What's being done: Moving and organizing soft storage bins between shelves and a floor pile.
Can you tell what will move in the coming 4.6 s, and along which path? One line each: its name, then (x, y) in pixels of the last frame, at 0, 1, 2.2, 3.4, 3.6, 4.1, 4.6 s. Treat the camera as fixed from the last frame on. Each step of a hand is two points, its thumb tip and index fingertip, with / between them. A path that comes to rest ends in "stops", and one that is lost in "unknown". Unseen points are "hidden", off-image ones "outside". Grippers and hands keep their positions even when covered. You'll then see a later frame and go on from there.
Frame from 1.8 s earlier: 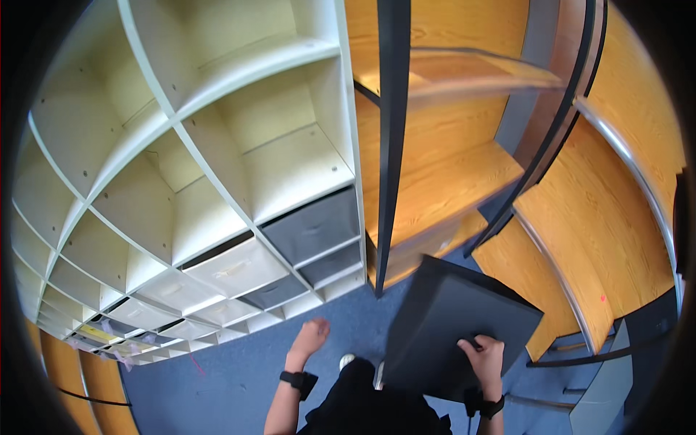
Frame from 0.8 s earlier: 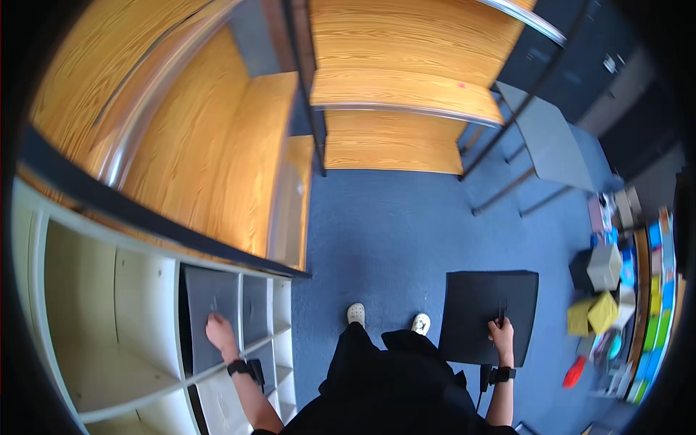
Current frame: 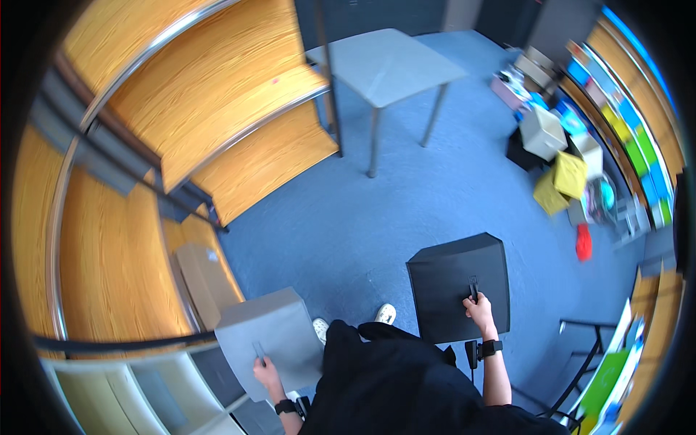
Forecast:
black fabric bin: (459, 288) (471, 331) (532, 255) (590, 137) (581, 131) (536, 94) (536, 94)
plain gray fabric bin: (269, 343) (394, 209) (474, 127) (496, 88) (499, 79) (510, 64) (538, 52)
left hand: (266, 355)/(265, 358) (376, 222)/(369, 220) (453, 145)/(446, 146) (485, 112)/(484, 114) (487, 103)/(487, 106) (489, 76)/(486, 78) (529, 57)/(526, 55)
right hand: (465, 301)/(470, 302) (478, 334)/(476, 340) (548, 231)/(549, 235) (591, 98)/(592, 98) (584, 105)/(588, 101) (555, 131)/(557, 136) (544, 111)/(543, 115)

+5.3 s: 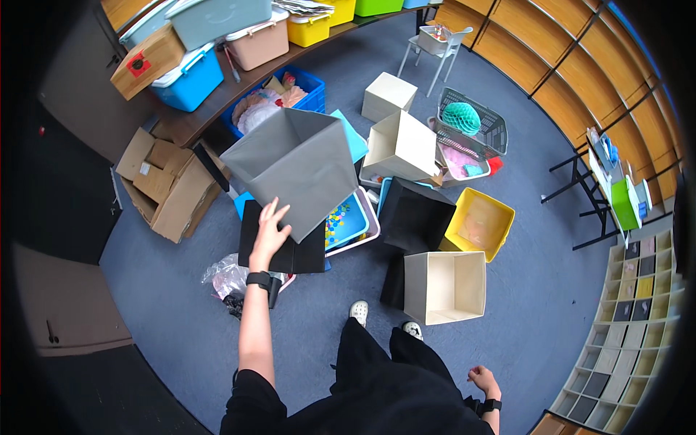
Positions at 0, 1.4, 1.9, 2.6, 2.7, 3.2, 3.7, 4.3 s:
plain gray fabric bin: (291, 169) (460, 241) hidden hidden hidden hidden hidden hidden
left hand: (288, 229)/(288, 208) (474, 347)/(472, 345) (467, 315)/(463, 312) (557, 316)/(554, 314) (568, 333)/(565, 331) (579, 351)/(577, 349) (577, 325)/(574, 320) (599, 352)/(596, 350)
right hand: (470, 373)/(473, 373) (470, 430)/(469, 431) (484, 420)/(481, 421) (506, 412)/(499, 415) (503, 414)/(496, 417) (544, 411)/(539, 414) (569, 403)/(565, 406) (567, 406)/(563, 408)

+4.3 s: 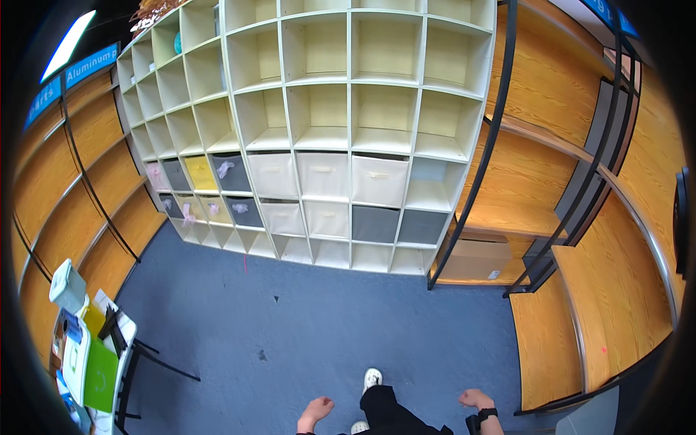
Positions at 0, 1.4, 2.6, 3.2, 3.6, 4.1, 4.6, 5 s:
cream fabric bin: (323, 176) (322, 175) (319, 182) (317, 184) (310, 219) (278, 335) (309, 404) (324, 429)
cream fabric bin: (378, 181) (378, 177) (380, 181) (380, 178) (382, 179) (381, 185) (367, 240) (323, 261)
left hand: (333, 403)/(329, 400) (320, 181)/(322, 170) (315, 204)/(317, 198) (311, 216)/(312, 209) (305, 241)/(305, 244) (283, 339)/(285, 343) (323, 401)/(327, 399) (340, 417)/(341, 422)
right hand: (458, 401)/(463, 401) (373, 188)/(377, 181) (373, 206)/(374, 198) (373, 206)/(374, 198) (373, 207)/(376, 197) (374, 230)/(376, 222) (387, 242)/(388, 243) (339, 265)/(343, 267)

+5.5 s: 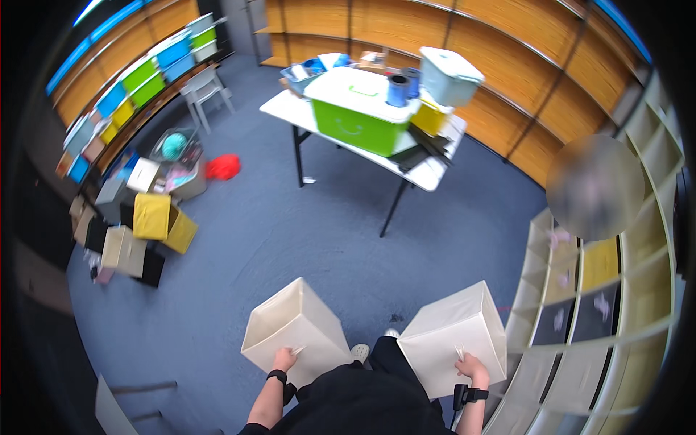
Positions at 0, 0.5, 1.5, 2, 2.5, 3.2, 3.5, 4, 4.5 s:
cream fabric bin: (294, 332) (283, 325) (231, 318) (173, 241) (142, 154) (123, 141) (119, 139) (130, 155) (144, 151)
cream fabric bin: (455, 339) (412, 254) (320, 209) (277, 189) (212, 123) (170, 135) stops
left hand: (295, 356)/(292, 355) (309, 339)/(303, 342) (250, 325)/(253, 333) (188, 259)/(183, 262) (148, 179)/(140, 179) (127, 157)/(124, 156) (123, 156)/(121, 154) (144, 165)/(138, 169) (174, 156)/(177, 158)
right hand: (457, 365)/(461, 362) (426, 280)/(426, 277) (323, 219)/(326, 222) (266, 186)/(273, 185) (202, 111)/(203, 106) (173, 144)/(176, 138) (176, 143)/(180, 143) (192, 143)/(197, 145) (193, 145)/(199, 149)

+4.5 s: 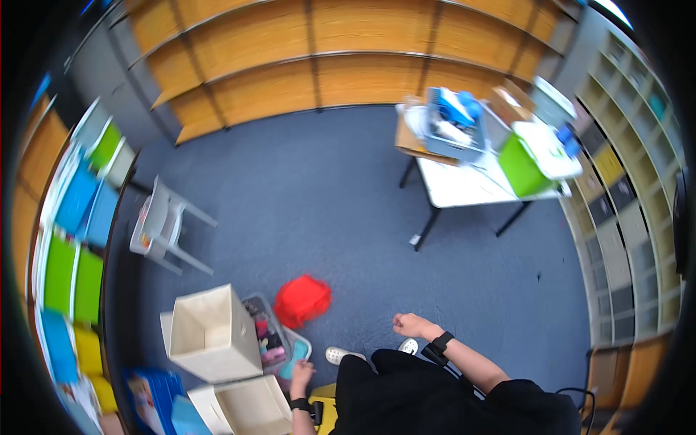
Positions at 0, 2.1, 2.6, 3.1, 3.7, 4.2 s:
left hand: (309, 364)/(306, 360) (552, 239)/(547, 237) (557, 223)/(550, 220) (583, 202)/(579, 201) (595, 202)/(592, 201) (621, 192)/(622, 190)
right hand: (395, 328)/(398, 323) (555, 315)/(551, 321) (591, 274)/(589, 278) (600, 255)/(598, 259) (619, 245)/(618, 248) (633, 224)/(636, 224)

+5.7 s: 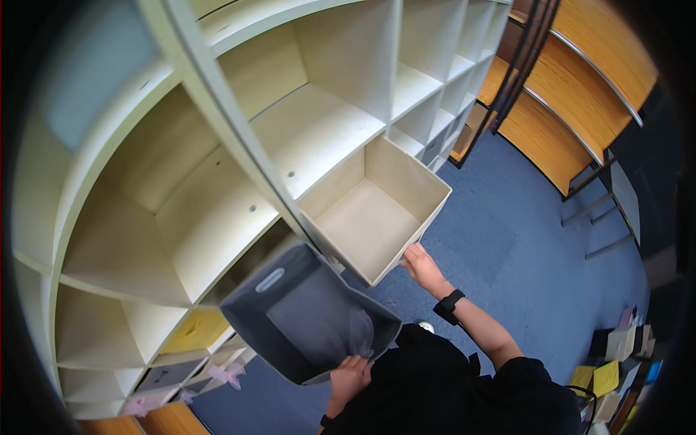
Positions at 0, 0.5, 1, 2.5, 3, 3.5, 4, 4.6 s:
cream fabric bin: (375, 212) (497, 309) (532, 376) (558, 376) (581, 368) (589, 370) (617, 371) (643, 365)
dark gray bin with lilac ribbon: (310, 315) (380, 316) (467, 288) (573, 263) (600, 269) (613, 280) (622, 289) (636, 284)
left hand: (368, 363)/(364, 363) (378, 329)/(368, 332) (462, 287)/(453, 285) (573, 250)/(571, 244) (604, 264)/(601, 257) (616, 275)/(615, 270) (625, 280)/(626, 274) (640, 283)/(639, 279)
right hand: (405, 264)/(404, 256) (495, 319)/(500, 315) (523, 387)/(530, 389) (558, 372)/(554, 376) (577, 372)/(577, 379) (590, 370)/(586, 376) (616, 374)/(616, 380) (640, 365)/(643, 367)

